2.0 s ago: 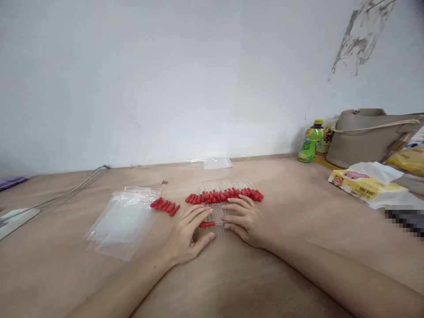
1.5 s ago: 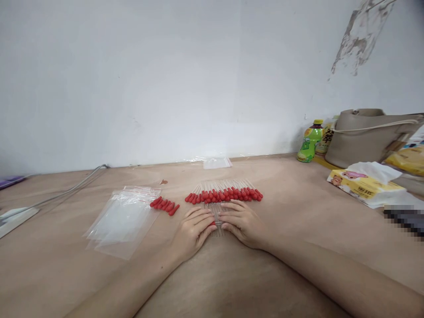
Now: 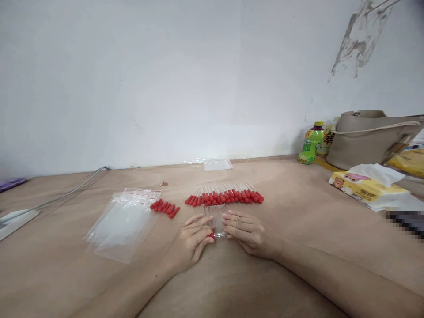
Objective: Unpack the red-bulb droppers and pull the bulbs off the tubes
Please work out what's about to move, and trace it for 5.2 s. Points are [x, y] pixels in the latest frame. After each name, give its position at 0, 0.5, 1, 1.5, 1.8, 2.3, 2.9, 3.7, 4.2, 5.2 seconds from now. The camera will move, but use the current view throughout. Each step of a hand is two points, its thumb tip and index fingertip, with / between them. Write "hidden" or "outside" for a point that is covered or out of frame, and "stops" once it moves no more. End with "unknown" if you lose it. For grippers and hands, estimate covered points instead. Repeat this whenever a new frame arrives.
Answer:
red rubber bulb: [211, 235] [175, 202] [154, 197] [153, 203] [155, 205] [155, 205] [155, 205] [155, 205] [155, 205] hidden
clear glass dropper tube: [222, 235] [227, 213] [235, 207] [234, 217] hidden hidden hidden hidden hidden hidden
red rubber bulb: hidden hidden hidden hidden hidden [199, 199] [203, 223] [211, 230] [215, 231] [172, 204]
clear glass dropper tube: hidden hidden hidden hidden hidden [202, 189] [222, 220] [223, 228] [223, 230] [232, 212]
left hand: [210, 238]/[216, 236] [174, 205]/[178, 204] [161, 197]/[160, 189] [158, 194]/[158, 194] [192, 204]/[191, 203] [208, 194]/[203, 201] [199, 226]/[198, 224] [215, 232]/[219, 226] [215, 234]/[220, 228] [171, 206]/[175, 201]
right hand: [232, 236]/[223, 232] [237, 215]/[230, 211] [245, 212]/[241, 212] [236, 217]/[234, 216] [229, 226]/[230, 217] [227, 232]/[227, 213] [231, 227]/[225, 203] [226, 232]/[220, 225] [225, 234]/[218, 229] [239, 215]/[234, 209]

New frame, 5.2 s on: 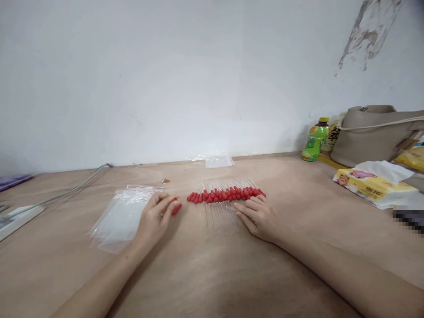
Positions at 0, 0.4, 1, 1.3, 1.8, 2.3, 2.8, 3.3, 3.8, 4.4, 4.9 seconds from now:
red rubber bulb: [174, 201] [157, 194] [157, 201] hidden hidden hidden hidden hidden hidden hidden hidden
clear glass dropper tube: [233, 209] [242, 208] [237, 216] hidden hidden hidden hidden hidden hidden hidden hidden
red rubber bulb: hidden hidden hidden hidden [197, 198] [195, 213] [208, 226] [212, 229] [214, 235] [213, 238] [179, 208]
clear glass dropper tube: hidden hidden hidden hidden hidden [211, 212] [223, 226] [224, 228] [222, 234] [222, 238] [230, 211]
left hand: [172, 202]/[177, 198] [161, 196]/[159, 192] [166, 196]/[167, 197] [196, 198]/[193, 198] [205, 190]/[200, 197] [195, 214]/[191, 220] [205, 230]/[204, 231] [213, 231]/[217, 225] [216, 237]/[220, 232] [214, 241]/[217, 238] [179, 210]/[182, 207]
right hand: [241, 212]/[235, 206] [246, 210]/[244, 212] [235, 221]/[235, 217] [233, 225]/[233, 217] [235, 218]/[233, 213] [238, 214]/[237, 191] [229, 229]/[222, 220] [224, 239]/[217, 221] [225, 236]/[217, 234] [230, 239]/[220, 236] [240, 215]/[234, 213]

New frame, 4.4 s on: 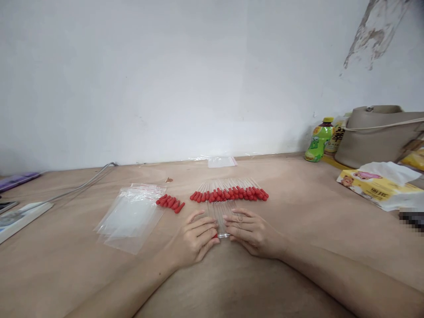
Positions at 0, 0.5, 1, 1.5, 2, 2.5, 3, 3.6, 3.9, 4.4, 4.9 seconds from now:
red rubber bulb: [216, 236] [183, 206] [153, 193] hidden hidden hidden hidden hidden hidden hidden hidden
clear glass dropper tube: [225, 236] [233, 210] [245, 207] [241, 214] hidden hidden hidden hidden hidden hidden hidden
red rubber bulb: hidden hidden [193, 196] [193, 196] [193, 196] [190, 191] [213, 221] [220, 228] [222, 230] [221, 235] [219, 238]
clear glass dropper tube: hidden hidden hidden hidden [199, 185] [198, 182] [230, 218] [229, 227] [229, 229] [228, 236] [229, 238]
left hand: [217, 239]/[220, 236] [182, 208]/[185, 206] [159, 194]/[157, 194] [181, 200]/[179, 203] [194, 191]/[190, 196] [189, 188]/[186, 193] [208, 224]/[210, 224] [221, 233]/[227, 226] [221, 234]/[227, 228] [221, 238]/[225, 236] [220, 240]/[223, 240]
right hand: [233, 237]/[224, 234] [243, 214]/[237, 212] [251, 211]/[246, 209] [241, 215]/[239, 212] [240, 217]/[238, 212] [241, 212]/[238, 208] [239, 221]/[235, 202] [235, 230]/[229, 224] [230, 231]/[225, 228] [232, 238]/[231, 238] [237, 241]/[231, 237]

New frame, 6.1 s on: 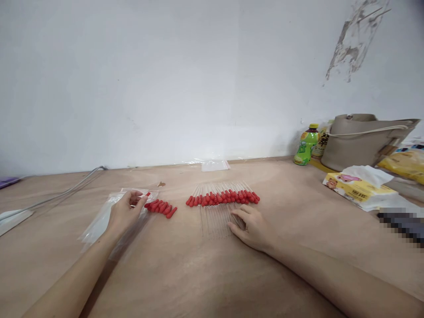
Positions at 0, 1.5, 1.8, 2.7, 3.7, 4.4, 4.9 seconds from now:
red rubber bulb: [189, 201] [188, 202] [184, 188] [209, 231] [211, 240] [188, 218] [129, 190]
clear glass dropper tube: hidden hidden [192, 176] [220, 230] [219, 240] [237, 209] [240, 207]
left hand: [147, 197]/[142, 195] [188, 195]/[185, 191] [186, 190]/[182, 196] [210, 235]/[215, 225] [210, 242]/[215, 238] [184, 221]/[190, 216] [130, 196]/[130, 190]
right hand: [232, 222]/[230, 216] [233, 220]/[233, 204] [237, 216]/[236, 201] [225, 232]/[220, 228] [225, 243]/[220, 238] [246, 211]/[240, 208] [246, 211]/[242, 213]

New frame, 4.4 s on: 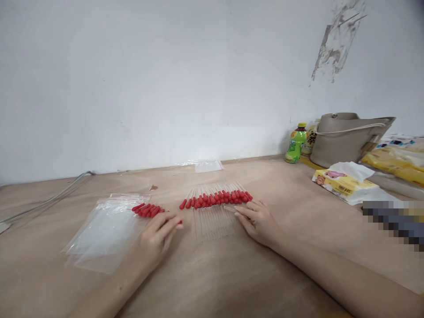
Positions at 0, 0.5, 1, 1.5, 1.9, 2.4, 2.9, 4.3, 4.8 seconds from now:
red rubber bulb: [180, 223] [118, 197] [132, 201] [131, 205] hidden hidden hidden hidden hidden
red rubber bulb: [183, 204] [183, 204] [183, 204] [183, 204] [183, 204] [179, 201] [194, 228] [206, 242] [204, 244]
clear glass dropper tube: hidden hidden hidden hidden [189, 193] [184, 190] [212, 224] [214, 239] [213, 244]
left hand: [176, 226]/[183, 220] [119, 203]/[119, 196] [131, 202]/[127, 202] [133, 201]/[130, 203] [180, 201]/[175, 204] [178, 198]/[174, 208] [188, 230]/[191, 228] [207, 242]/[211, 238] [205, 246]/[210, 242]
right hand: [240, 212]/[233, 209] [239, 212]/[236, 214] [229, 222]/[230, 216] [228, 224]/[228, 215] [233, 216]/[230, 212] [234, 213]/[231, 211] [228, 226]/[223, 205] [217, 241]/[215, 243] [221, 246]/[216, 243]

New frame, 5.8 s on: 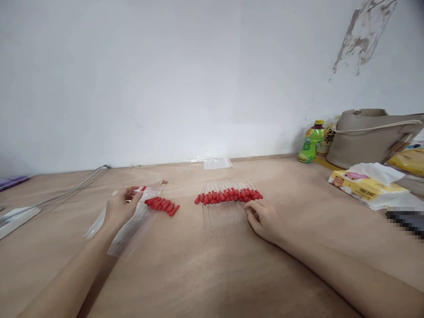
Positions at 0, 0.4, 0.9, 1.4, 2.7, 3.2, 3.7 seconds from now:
red rubber bulb: [141, 190] [151, 197] stops
clear glass dropper tube: [243, 208] [241, 216] hidden hidden hidden hidden hidden
glass dropper with red bulb: [200, 194] [200, 194] [200, 194] [195, 192] [216, 228] [217, 235] [217, 241]
left hand: [141, 192]/[138, 189] [149, 194]/[148, 196] [179, 199]/[176, 200] [193, 197]/[189, 199] [212, 237]/[217, 220] [212, 238]/[219, 233] [212, 245]/[217, 241]
right hand: [251, 212]/[247, 213] [241, 218]/[240, 215] [240, 219]/[239, 213] [247, 206]/[245, 211] [225, 229]/[220, 227] [223, 238]/[216, 234] [225, 246]/[221, 243]

